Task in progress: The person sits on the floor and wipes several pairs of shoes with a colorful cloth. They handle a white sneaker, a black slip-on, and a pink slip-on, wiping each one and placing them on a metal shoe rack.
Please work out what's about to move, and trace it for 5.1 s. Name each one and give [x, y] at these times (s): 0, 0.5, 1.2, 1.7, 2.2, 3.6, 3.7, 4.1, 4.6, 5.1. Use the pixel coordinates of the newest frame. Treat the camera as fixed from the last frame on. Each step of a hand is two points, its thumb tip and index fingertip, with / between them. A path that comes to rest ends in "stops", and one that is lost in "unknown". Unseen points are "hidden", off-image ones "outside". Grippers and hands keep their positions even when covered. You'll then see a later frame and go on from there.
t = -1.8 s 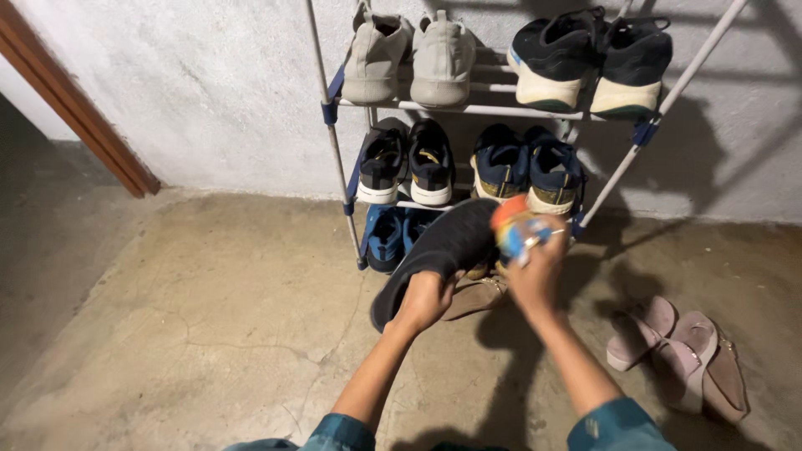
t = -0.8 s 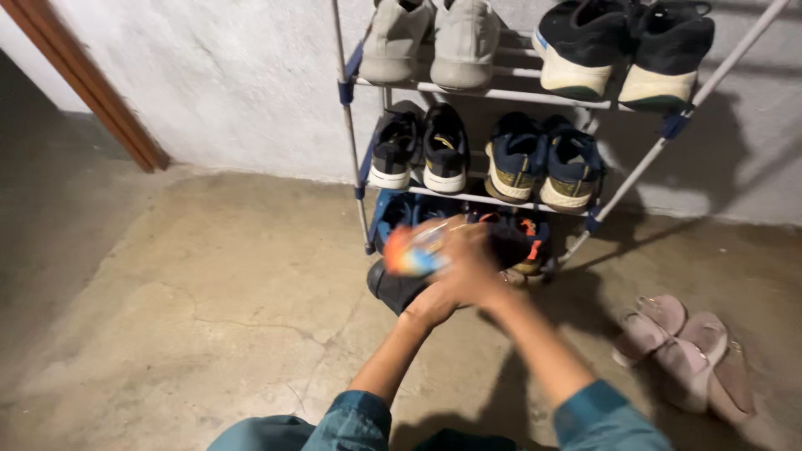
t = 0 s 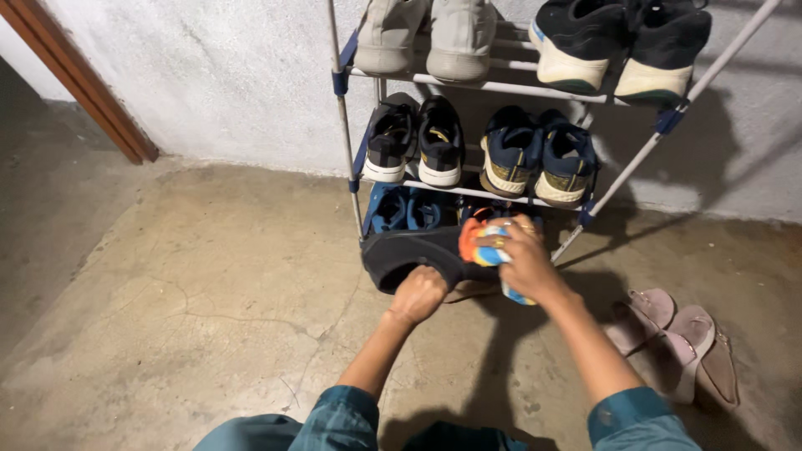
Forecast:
black slip-on shoe: [432, 254] [425, 253] [448, 247] [441, 253] [448, 231] [437, 239] [432, 238] [399, 246] [412, 224] [440, 274]
colorful striped cloth: [489, 246] [480, 244] [484, 245] [470, 237] [443, 287] [463, 217] [452, 222] [444, 290] [480, 312] [495, 324]
left hand: [440, 289]/[440, 288] [439, 282]/[438, 283] [459, 259]/[461, 252] [402, 232]/[448, 227] [386, 228]/[439, 223] [407, 222]/[446, 217] [397, 223]/[437, 217] [367, 239]/[398, 230] [383, 230]/[408, 214] [442, 250]/[435, 254]
right hand: [509, 263]/[480, 245] [507, 266]/[497, 237] [509, 255]/[513, 225] [477, 270]/[471, 226] [463, 289]/[451, 279] [471, 241]/[449, 195] [459, 251]/[436, 207] [451, 299]/[431, 274] [488, 320]/[468, 286] [489, 305]/[489, 271]

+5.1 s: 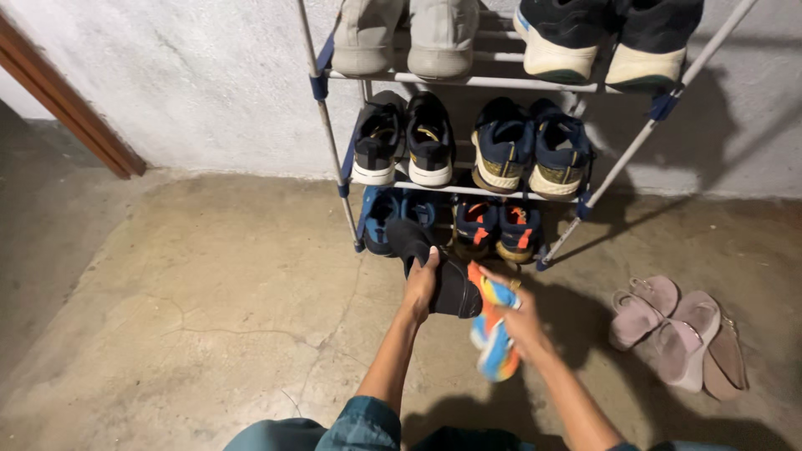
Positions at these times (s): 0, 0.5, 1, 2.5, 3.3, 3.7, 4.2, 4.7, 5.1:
black slip-on shoe: [436, 271] [409, 239] [438, 277] outside outside outside outside outside outside
colorful striped cloth: [494, 319] [450, 281] [482, 251] [481, 130] outside outside outside outside outside
left hand: [436, 247]/[430, 251] [415, 239]/[436, 241] [448, 228]/[465, 242] [400, 38]/outside outside outside outside outside outside
right hand: [487, 300]/[484, 266] [463, 299]/[446, 278] [496, 268]/[473, 232] [425, 74]/outside outside outside outside outside outside

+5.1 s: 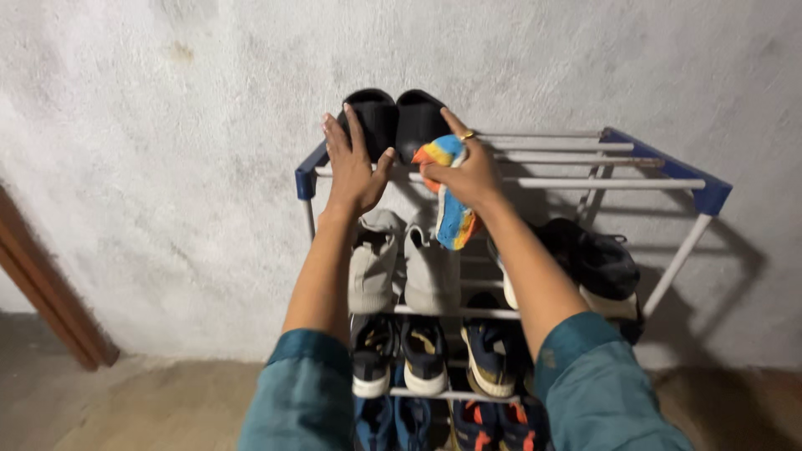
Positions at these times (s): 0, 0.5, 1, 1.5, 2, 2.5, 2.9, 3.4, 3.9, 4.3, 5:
black slip-on shoe: [370, 121] [349, 162] hidden hidden hidden hidden hidden hidden hidden hidden hidden
colorful striped cloth: [447, 184] [594, 294] outside outside outside outside outside outside [535, 431] outside outside
pink slip-on sandal: hidden outside outside outside outside outside outside outside outside outside [431, 441]
left hand: [390, 152]/[344, 110] [467, 285]/[452, 238] outside/[635, 407] outside outside outside outside [438, 434]/outside [437, 436]/outside [445, 434]/outside [443, 420]/[439, 442]
right hand: [430, 172]/[446, 112] [586, 275]/[600, 249] outside/[755, 443] outside outside outside outside outside [541, 450]/[516, 433] outside/[483, 446] outside/[508, 435]

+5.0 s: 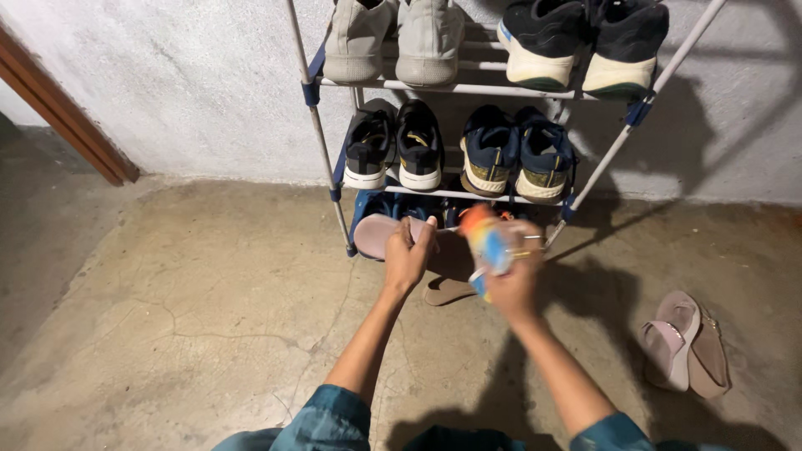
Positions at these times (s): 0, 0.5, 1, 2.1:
colorful striped cloth: [486, 246] [471, 286] [460, 256] [523, 236]
left hand: [433, 219]/[428, 238] [411, 220]/[415, 242] [398, 218]/[405, 235] [404, 219]/[413, 240]
right hand: [482, 253]/[489, 229] [457, 292]/[444, 282] [456, 269]/[445, 243] [514, 251]/[500, 236]

